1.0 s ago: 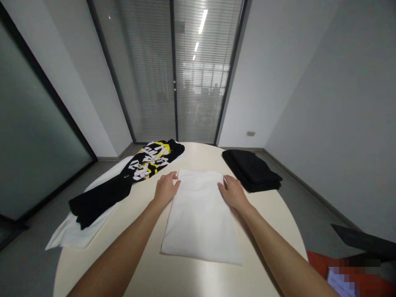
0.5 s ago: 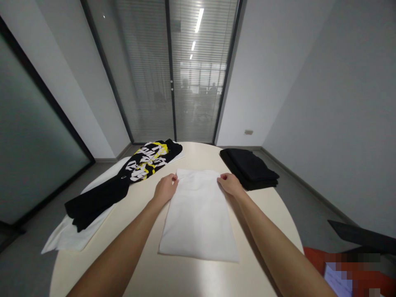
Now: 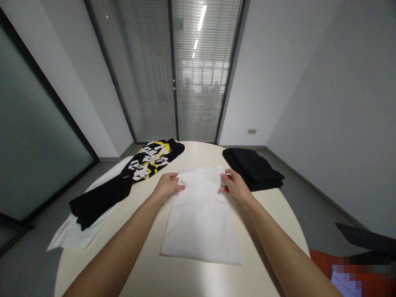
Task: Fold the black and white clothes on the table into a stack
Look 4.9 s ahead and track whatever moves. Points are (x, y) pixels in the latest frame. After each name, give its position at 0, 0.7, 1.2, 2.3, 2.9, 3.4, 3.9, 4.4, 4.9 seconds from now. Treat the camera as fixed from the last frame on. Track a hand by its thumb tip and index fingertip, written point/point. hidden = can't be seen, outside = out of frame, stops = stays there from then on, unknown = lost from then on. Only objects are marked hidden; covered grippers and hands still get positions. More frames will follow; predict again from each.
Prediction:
folded white shirt: (201, 212) (202, 209) (202, 208) (201, 204) stops
left hand: (181, 179)/(181, 175) (185, 183)/(185, 179) (186, 180)/(184, 172) (185, 205)/(185, 201) (178, 215)/(178, 209) (182, 204)/(185, 205) (191, 215)/(193, 213) (192, 211)/(195, 212) (194, 211)/(199, 209)
right hand: (220, 174)/(222, 176) (222, 176)/(224, 175) (222, 178)/(225, 174) (227, 203)/(234, 199) (223, 218)/(218, 203) (217, 201)/(211, 204) (208, 207)/(204, 207) (203, 206)/(201, 206) (206, 210)/(202, 209)

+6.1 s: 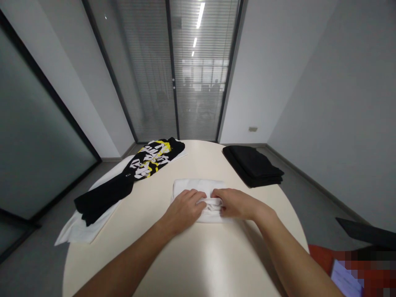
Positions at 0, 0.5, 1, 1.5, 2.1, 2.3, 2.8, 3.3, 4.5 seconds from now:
folded white shirt: (204, 198) (204, 199) (200, 200) (199, 201) (199, 202) (199, 201) (200, 204) (199, 204) (197, 207)
left hand: (202, 207)/(204, 207) (193, 214)/(200, 205) (181, 215)/(188, 208) (177, 206)/(183, 205) (177, 214)/(184, 208) (175, 212)/(183, 207) (170, 214)/(178, 212) (181, 216)/(175, 216) (183, 193)/(180, 192)
right hand: (226, 211)/(214, 203) (224, 220)/(219, 215) (225, 217)/(211, 205) (228, 207)/(215, 205) (227, 217)/(218, 210) (229, 211)/(218, 206) (231, 217)/(226, 216) (218, 222)/(227, 222) (220, 216)/(204, 196)

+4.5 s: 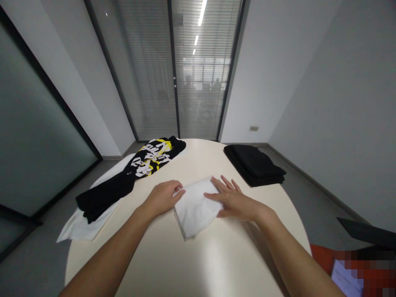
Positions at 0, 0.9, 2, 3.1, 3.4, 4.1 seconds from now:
folded white shirt: (198, 206) (212, 208) (215, 206) (224, 190) (238, 170) (254, 154)
left hand: (184, 192)/(181, 191) (198, 211)/(203, 204) (206, 219)/(211, 196) (204, 207)/(203, 190) (199, 204)/(202, 192) (199, 204)/(203, 192)
right hand: (221, 215)/(205, 195) (221, 186)/(225, 192) (220, 186)/(223, 187) (233, 173)/(233, 170) (241, 152)/(239, 149) (258, 144)/(264, 139)

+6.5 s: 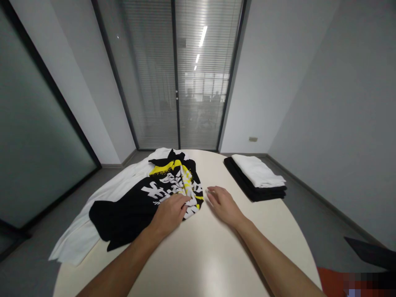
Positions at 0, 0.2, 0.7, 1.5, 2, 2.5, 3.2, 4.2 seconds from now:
black T-shirt with yellow and white print: (153, 197) (167, 206) (168, 207) (167, 213) (167, 213) (173, 225) (180, 221) (182, 208)
left hand: (185, 206)/(192, 202) (203, 228)/(207, 225) (199, 222)/(201, 198) (190, 200)/(190, 191) (186, 195)/(169, 180) (188, 216)/(194, 190) (181, 196)/(182, 184) (162, 180)/(154, 176)
right hand: (209, 195)/(207, 190) (209, 194)/(209, 185) (213, 197)/(207, 186) (201, 212)/(194, 209) (195, 222)/(189, 214) (220, 198)/(213, 185) (223, 189)/(224, 192) (230, 180)/(232, 172)

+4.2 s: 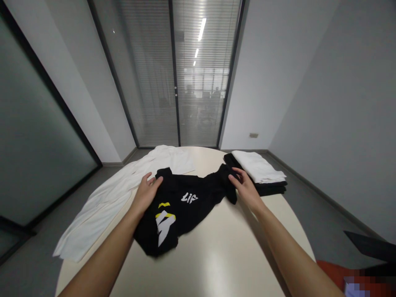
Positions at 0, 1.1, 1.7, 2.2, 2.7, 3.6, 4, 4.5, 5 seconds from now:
black T-shirt with yellow and white print: (181, 205) (179, 195) (184, 190) (188, 190) (188, 184) (194, 187) stops
left hand: (161, 177)/(153, 173) (167, 195)/(158, 177) (153, 175)/(152, 172) (184, 208)/(189, 206) (150, 177)/(150, 176) (177, 203)/(180, 205) (157, 178)/(157, 179) (179, 214)/(187, 201) (165, 184)/(168, 180)
right hand: (230, 176)/(232, 168) (216, 196)/(221, 169) (228, 180)/(226, 178) (222, 186)/(221, 173) (223, 189)/(219, 183) (221, 183)/(227, 172) (239, 173)/(238, 171) (220, 197)/(215, 187) (223, 186)/(220, 187)

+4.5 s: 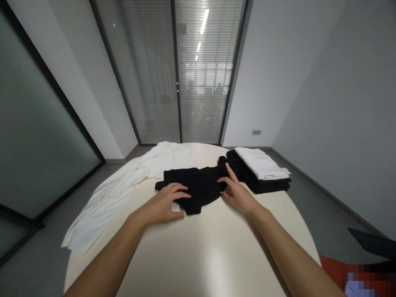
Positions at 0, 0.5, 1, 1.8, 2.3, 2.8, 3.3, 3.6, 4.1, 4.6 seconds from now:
black T-shirt with yellow and white print: (198, 186) (197, 184) (195, 181) (201, 181) (200, 180) (202, 179) stops
left hand: (182, 209)/(190, 197) (168, 179)/(171, 176) (163, 182)/(166, 178) (161, 181)/(164, 178) (164, 180)/(166, 179) (167, 183)/(169, 181) (168, 183)/(170, 181) (168, 182)/(172, 180) (167, 181)/(171, 178) (166, 179)/(168, 177)
right hand: (223, 193)/(218, 183) (226, 182)/(223, 183) (219, 191)/(212, 182) (237, 172)/(234, 170) (229, 176)/(231, 166) (235, 171)/(239, 166) (238, 169)/(240, 167) (241, 168)/(238, 167) (244, 167)/(241, 165) (233, 178)/(238, 159)

